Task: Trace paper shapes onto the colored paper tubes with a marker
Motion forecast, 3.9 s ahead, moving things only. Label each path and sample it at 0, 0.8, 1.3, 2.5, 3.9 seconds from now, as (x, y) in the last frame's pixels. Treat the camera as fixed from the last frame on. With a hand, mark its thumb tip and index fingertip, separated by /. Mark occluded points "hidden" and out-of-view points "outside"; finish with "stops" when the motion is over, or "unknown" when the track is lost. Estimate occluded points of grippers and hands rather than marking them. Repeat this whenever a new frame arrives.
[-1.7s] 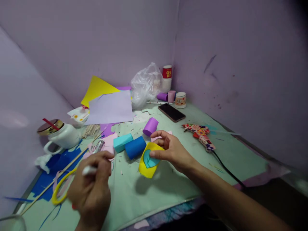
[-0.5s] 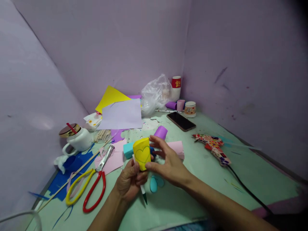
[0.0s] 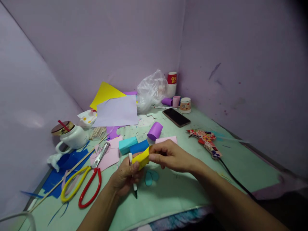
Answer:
yellow paper tube: (141, 158) (135, 152) (146, 159) (141, 156) (119, 141)
white marker with green tip: (133, 176) (131, 175) (137, 177) (128, 164) (122, 172)
left hand: (140, 163)/(145, 157) (134, 158)/(135, 155) (145, 166)/(146, 158) (147, 163)/(138, 154) (112, 147)/(124, 145)
right hand: (147, 157)/(150, 163) (161, 133)/(155, 135) (149, 149)/(149, 152) (148, 152)/(146, 152) (150, 162)/(148, 159)

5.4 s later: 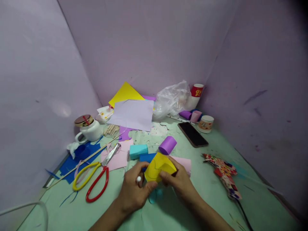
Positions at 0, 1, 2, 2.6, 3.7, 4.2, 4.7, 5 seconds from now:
yellow paper tube: (159, 168) (142, 158) (143, 176) (134, 162) (141, 172) (149, 168) (148, 164) (150, 164)
white marker with green tip: (140, 179) (200, 156) (163, 168) (178, 160) (166, 166) (174, 161) stops
left hand: (156, 180)/(152, 168) (143, 168)/(135, 156) (139, 168)/(152, 167) (128, 154)/(137, 147) (139, 161)/(143, 156) (145, 172)/(153, 164) (151, 174)/(148, 158) (149, 175)/(148, 156)
right hand: (157, 173)/(157, 159) (219, 151)/(213, 155) (145, 167)/(149, 170) (190, 143)/(171, 151) (153, 165)/(154, 154) (159, 159)/(162, 155) stops

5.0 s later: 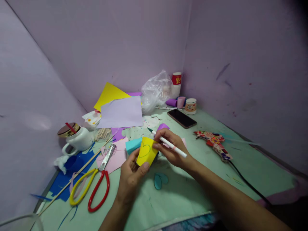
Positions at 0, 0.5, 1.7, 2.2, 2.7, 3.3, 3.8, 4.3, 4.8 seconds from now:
yellow paper tube: (147, 152) (140, 149) (144, 150) (144, 150) (148, 152) (144, 151) (142, 149) (141, 149) (139, 147)
white marker with green tip: (168, 143) (187, 135) (177, 144) (193, 139) (181, 145) (182, 138) (176, 142) (172, 151) (179, 143)
left hand: (149, 161)/(144, 147) (147, 157)/(141, 148) (152, 160)/(147, 149) (149, 159)/(146, 149) (143, 155)/(149, 151) (141, 156)/(147, 151) (136, 157)/(145, 147) stops
right hand: (154, 145)/(156, 141) (172, 135)/(164, 135) (158, 147)/(158, 151) (176, 136)/(171, 138) (165, 145)/(162, 147) (168, 136)/(165, 139) (165, 141)/(163, 144) (159, 154)/(159, 160) (165, 144)/(160, 147)

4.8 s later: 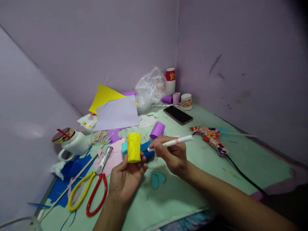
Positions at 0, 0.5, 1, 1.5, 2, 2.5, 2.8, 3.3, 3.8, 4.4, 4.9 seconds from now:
yellow paper tube: (134, 148) (136, 151) (146, 157) (142, 151) (142, 151) (142, 153) (140, 152) (145, 152) (142, 152) stops
white marker with green tip: (169, 143) (175, 136) (162, 141) (159, 140) (161, 143) (158, 151) (166, 129) (163, 141) (175, 125) (170, 138) (176, 139)
left hand: (131, 157)/(135, 144) (136, 160)/(140, 147) (143, 165)/(149, 159) (145, 161)/(145, 150) (148, 161)/(142, 148) (149, 161)/(140, 149) (136, 162)/(144, 155) (151, 166)/(142, 149) (147, 161)/(139, 151) (147, 164)/(136, 149) (148, 165)/(137, 150)
right hand: (156, 145)/(150, 148) (158, 135)/(155, 128) (150, 143)/(149, 140) (148, 148)/(147, 150) (147, 153)/(146, 156) (148, 153)/(145, 154) (155, 131)/(152, 127) (152, 141)/(150, 137) (162, 125)/(156, 128) (156, 138)/(156, 144) (159, 138)/(158, 144)

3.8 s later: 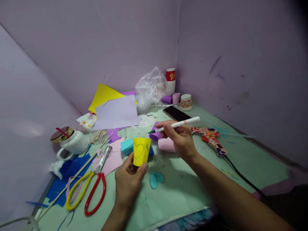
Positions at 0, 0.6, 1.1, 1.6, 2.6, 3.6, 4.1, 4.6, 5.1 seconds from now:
yellow paper tube: (141, 151) (142, 152) (142, 153) (146, 154) (135, 148) (139, 149) stops
white marker with green tip: (175, 125) (169, 138) (175, 139) (167, 142) (162, 138) (173, 137) (174, 141) (169, 138) (168, 139)
left hand: (146, 161)/(139, 151) (146, 164)/(135, 149) (147, 165)/(137, 149) (147, 166)/(142, 150) (130, 155)/(137, 151) (132, 156)/(139, 152) stops
right hand: (162, 125)/(156, 128) (155, 138)/(156, 144) (158, 138)/(157, 144) (153, 141)/(152, 146) (151, 134)/(149, 127) (157, 139)/(153, 136) (156, 141)/(151, 139) stops

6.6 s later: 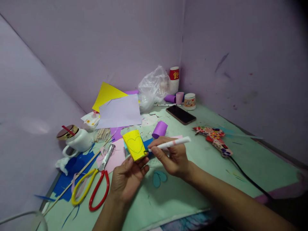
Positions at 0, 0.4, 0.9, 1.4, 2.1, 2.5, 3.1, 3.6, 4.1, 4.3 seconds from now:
yellow paper tube: (135, 145) (135, 145) (145, 149) (148, 151) (139, 145) (127, 143) (120, 139) (132, 120) (143, 123) (143, 123)
white marker with green tip: (168, 144) (173, 135) (168, 137) (166, 140) (178, 129) (192, 130) (195, 123) (191, 141) (195, 142) (196, 140)
pink paper tube: hidden hidden hidden hidden (173, 144) (173, 144) (173, 144) (172, 142) (177, 140) (178, 139)
left hand: (136, 158)/(138, 151) (135, 158)/(139, 145) (140, 159)/(145, 156) (141, 162)/(147, 157) (135, 157)/(142, 148) (124, 157)/(130, 145) (122, 150)/(121, 143) (128, 126)/(132, 125) (133, 128)/(137, 124) (161, 152)/(155, 141)
right hand: (153, 149)/(149, 150) (159, 137)/(154, 138) (153, 136)/(152, 130) (154, 136)/(150, 131) (164, 128)/(161, 131) (187, 128)/(178, 125) (184, 125)/(187, 124) (181, 141)/(183, 137) (187, 138)/(186, 135) (187, 135)/(187, 134)

